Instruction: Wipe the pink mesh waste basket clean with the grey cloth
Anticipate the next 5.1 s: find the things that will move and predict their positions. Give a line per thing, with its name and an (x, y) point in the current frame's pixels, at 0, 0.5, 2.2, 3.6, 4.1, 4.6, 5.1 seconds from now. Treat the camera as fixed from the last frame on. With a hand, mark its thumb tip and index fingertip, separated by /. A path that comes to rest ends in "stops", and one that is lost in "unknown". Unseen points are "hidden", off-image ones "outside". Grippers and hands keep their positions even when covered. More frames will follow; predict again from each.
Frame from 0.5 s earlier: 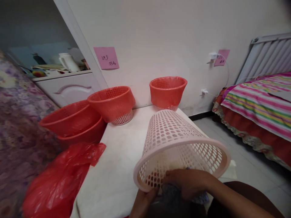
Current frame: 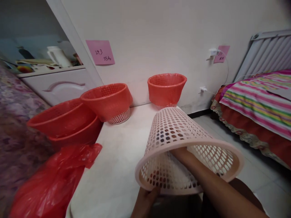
grey cloth: hidden hidden (169, 166) (169, 161) (173, 162) (173, 170) (173, 177)
left hand: (160, 185)/(157, 175) (161, 188)/(158, 174) (161, 193)/(160, 177) (165, 191)/(163, 175) (161, 185)/(156, 175) (165, 189)/(162, 173) (166, 190)/(163, 173)

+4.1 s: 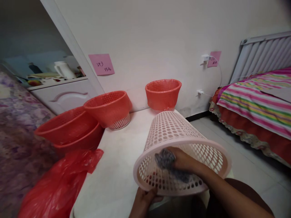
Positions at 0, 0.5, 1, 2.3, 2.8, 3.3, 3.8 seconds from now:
pink mesh waste basket: (178, 151) (184, 151) (181, 151) (183, 150) (182, 151) (189, 150) (188, 150)
grey cloth: (169, 163) (170, 171) (170, 178) (168, 154) (177, 189) (172, 168) (169, 154)
left hand: (158, 186)/(155, 177) (163, 190)/(160, 175) (164, 191)/(162, 175) (164, 193)/(163, 175) (163, 187)/(161, 175) (168, 187)/(165, 173) (168, 189)/(166, 175)

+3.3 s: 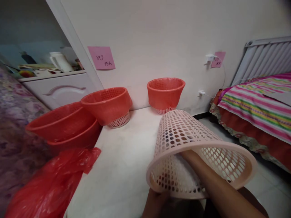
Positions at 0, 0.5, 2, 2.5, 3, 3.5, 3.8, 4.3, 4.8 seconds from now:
grey cloth: (175, 171) (172, 156) (170, 149) (178, 191) (173, 139) (172, 147) (173, 181) (178, 163) (174, 141)
left hand: (171, 191)/(167, 176) (171, 194)/(167, 178) (169, 194)/(165, 176) (168, 190)/(165, 178) (170, 192)/(166, 174) (171, 194)/(167, 176) (172, 193)/(169, 178) (164, 183)/(161, 176) (170, 189)/(164, 173)

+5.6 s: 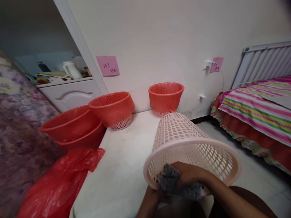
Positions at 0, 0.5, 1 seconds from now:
grey cloth: (174, 182) (172, 139) (170, 154)
left hand: (170, 185)/(167, 175) (165, 189)/(163, 175) (166, 191)/(164, 177)
right hand: (177, 190)/(164, 180) (171, 138)/(169, 134) (166, 152)/(163, 145)

